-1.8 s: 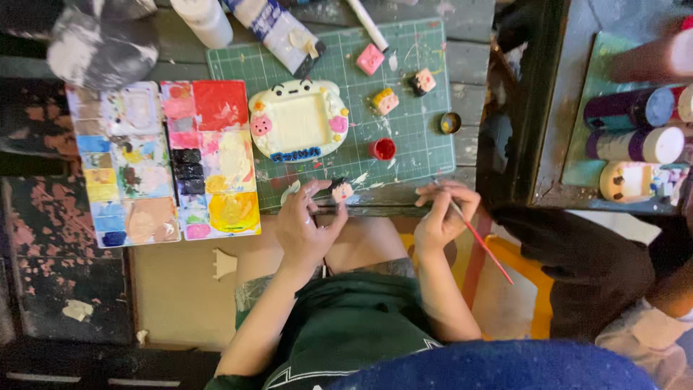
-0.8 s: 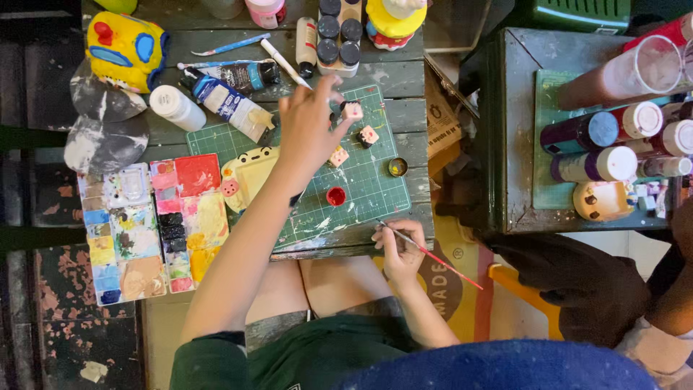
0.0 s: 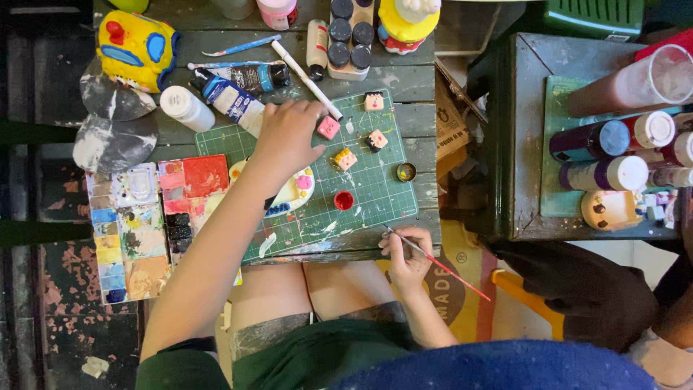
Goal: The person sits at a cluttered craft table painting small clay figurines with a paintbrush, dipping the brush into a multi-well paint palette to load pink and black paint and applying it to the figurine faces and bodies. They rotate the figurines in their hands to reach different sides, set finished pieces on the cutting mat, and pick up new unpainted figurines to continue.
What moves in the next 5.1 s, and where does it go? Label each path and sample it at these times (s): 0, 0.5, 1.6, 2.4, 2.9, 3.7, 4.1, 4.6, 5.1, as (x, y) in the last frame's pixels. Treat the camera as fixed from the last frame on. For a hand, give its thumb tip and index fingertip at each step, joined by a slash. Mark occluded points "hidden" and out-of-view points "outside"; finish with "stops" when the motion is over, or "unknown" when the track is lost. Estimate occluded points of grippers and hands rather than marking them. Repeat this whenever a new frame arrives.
pink clay cube figurine: (328, 128) (316, 141) (308, 250) (317, 326) (326, 379) (327, 386) (329, 381) stops
red-handled paintbrush: (437, 263) (437, 263) (375, 275) (395, 351) outside outside outside outside outside
left hand: (320, 150)/(324, 115) (317, 159)/(307, 131) (305, 259)/(294, 239) (311, 352)/(301, 317) outside outside outside/(320, 383) outside/(317, 381) outside/(316, 379)
right hand: (395, 236)/(402, 232) (393, 237)/(401, 234) (327, 261)/(331, 258) (337, 343)/(350, 340) outside outside outside (351, 389)/outside (351, 387)/(367, 389)

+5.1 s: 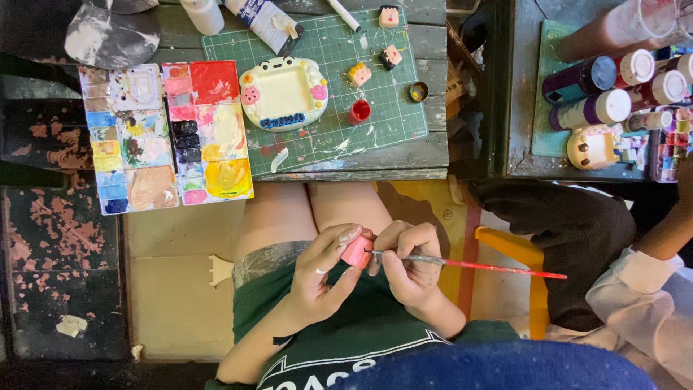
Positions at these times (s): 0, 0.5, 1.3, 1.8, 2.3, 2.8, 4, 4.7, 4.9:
red-handled paintbrush: (468, 264) (468, 265) (466, 265) (467, 265) (468, 265) (469, 265) (466, 286) stops
left hand: (359, 264)/(360, 228) (359, 265)/(358, 230) (358, 265)/(359, 228) (360, 265)/(360, 228) (361, 263)/(360, 229) (360, 264)/(361, 227) (360, 270)/(338, 245) (358, 271)/(335, 251) (359, 269)/(336, 251)
right hand: (386, 251)/(403, 248) (386, 251)/(402, 248) (386, 250)/(403, 247) (386, 249)/(404, 247) (386, 247)/(403, 245) (386, 251)/(404, 249) (382, 266)/(401, 264) (373, 269)/(393, 267) (371, 267)/(392, 266)

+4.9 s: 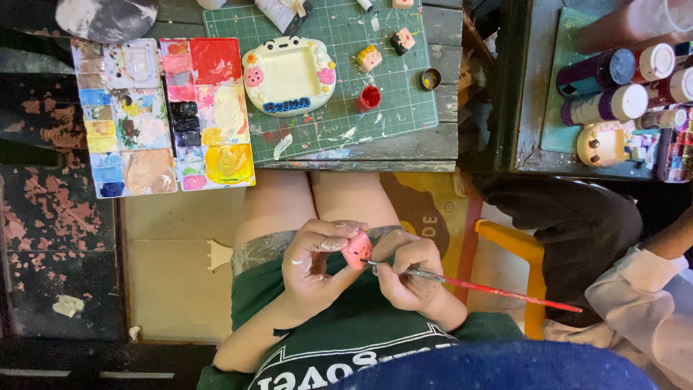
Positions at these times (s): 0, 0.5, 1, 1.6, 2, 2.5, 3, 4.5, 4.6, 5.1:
pink clay cube figurine: (357, 250) (359, 252) (359, 252) (359, 251) (358, 251) (359, 251) (359, 253) (302, 219) (293, 219) (261, 227)
red-handled paintbrush: (472, 286) (474, 285) (474, 284) (475, 282) (474, 282) (475, 283) (475, 283) (427, 209) (417, 204) (377, 183)
left hand: (365, 265)/(343, 246) (366, 267)/(345, 246) (367, 266)/(345, 246) (367, 267)/(344, 247) (367, 266)/(344, 246) (366, 266)/(344, 246) (366, 267)/(344, 247) (286, 230)/(303, 198) (275, 230)/(292, 196) (230, 229)/(258, 205)
right hand: (378, 264)/(400, 263) (380, 263)/(401, 263) (382, 264)/(402, 263) (381, 264)/(403, 261) (380, 263)/(401, 260) (381, 264)/(401, 262) (381, 266)/(401, 264) (387, 184)/(388, 176) (375, 184)/(375, 177) (324, 170)/(328, 168)

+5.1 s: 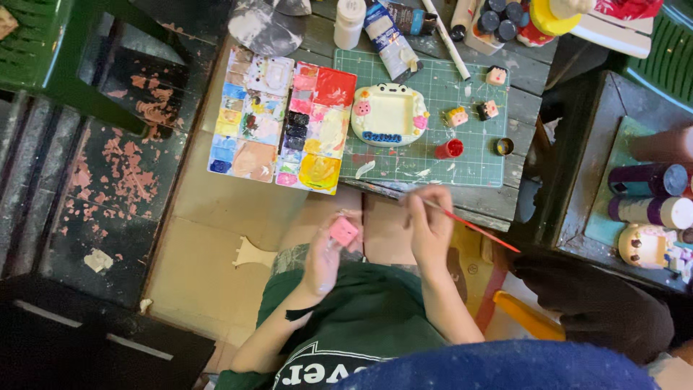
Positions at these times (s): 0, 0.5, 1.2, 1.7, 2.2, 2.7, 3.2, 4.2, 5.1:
pink clay cube figurine: (343, 231) (206, 228) (220, 222) (225, 222) (232, 221) (243, 219) (368, 238) (411, 263) (400, 221)
red-handled paintbrush: (460, 220) (351, 142) (331, 163) (341, 146) (336, 131) (351, 136) (465, 252) (516, 278) (515, 251)
left hand: (320, 225)/(344, 212) (190, 233)/(215, 211) (209, 225)/(234, 207) (214, 223)/(238, 206) (221, 221)/(244, 205) (234, 223)/(252, 200) (362, 250)/(367, 216) (403, 279)/(404, 248) (395, 237)/(383, 212)
right hand: (415, 197)/(419, 196) (315, 146)/(323, 144) (303, 156)/(303, 147) (312, 146)/(312, 137) (312, 136)/(317, 131) (322, 133)/(323, 125) (430, 239)/(422, 238) (449, 268)/(445, 262) (466, 251)/(466, 248)

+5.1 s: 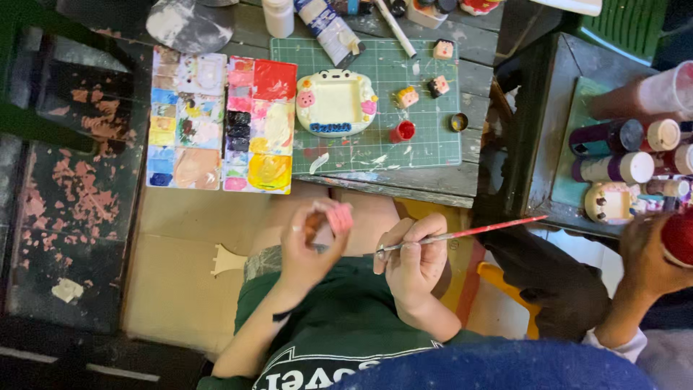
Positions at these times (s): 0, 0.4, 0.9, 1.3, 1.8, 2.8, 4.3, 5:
pink clay cube figurine: (340, 218) (345, 167) stops
red-handled paintbrush: (459, 234) (475, 247) (466, 255) (461, 269) (458, 268) (452, 270) (446, 256) (466, 235)
left hand: (347, 232)/(330, 208) (347, 180)/(333, 161) (343, 189)/(332, 178) (382, 252)/(380, 240) (380, 247)/(376, 240) (372, 251)/(372, 249) (369, 247)/(323, 232) (346, 207)/(337, 199)
right hand: (411, 240)/(412, 237) (423, 244)/(425, 239) (419, 245)/(421, 240) (412, 256)/(418, 249) (410, 253)/(417, 247) (403, 254)/(410, 248) (396, 247)/(402, 242) (409, 206)/(416, 210)

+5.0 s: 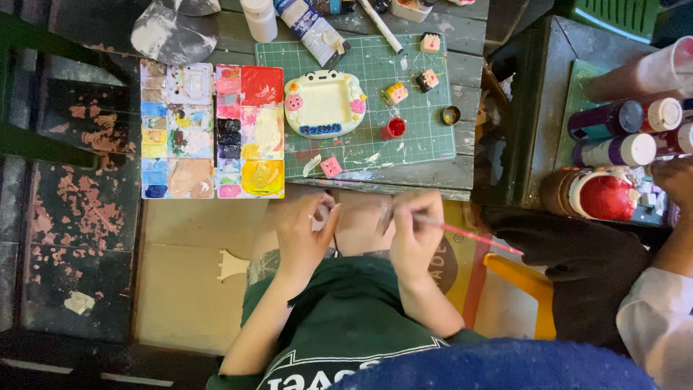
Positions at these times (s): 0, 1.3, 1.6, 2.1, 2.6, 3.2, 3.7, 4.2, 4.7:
pink clay cube figurine: (330, 167) (332, 210) (338, 216) (358, 195) (337, 163) (340, 154) (342, 153) stops
red-handled paintbrush: (457, 231) (429, 187) (403, 234) (414, 237) (382, 207) (384, 200) stops
clear plastic bag with white clay: (174, 27) (174, 27) (174, 27) (174, 27) (174, 27) outside outside stops
left hand: (338, 209)/(328, 201) (333, 224)/(309, 180) (339, 233)/(313, 180) (329, 210)/(312, 174) (161, 59)/(140, 33) (159, 3)/outside outside outside outside
right hand: (399, 205)/(407, 209) (392, 183)/(388, 186) (368, 207)/(370, 195) (366, 211)/(386, 188) (345, 179)/(364, 163) (347, 169)/(366, 154) stops

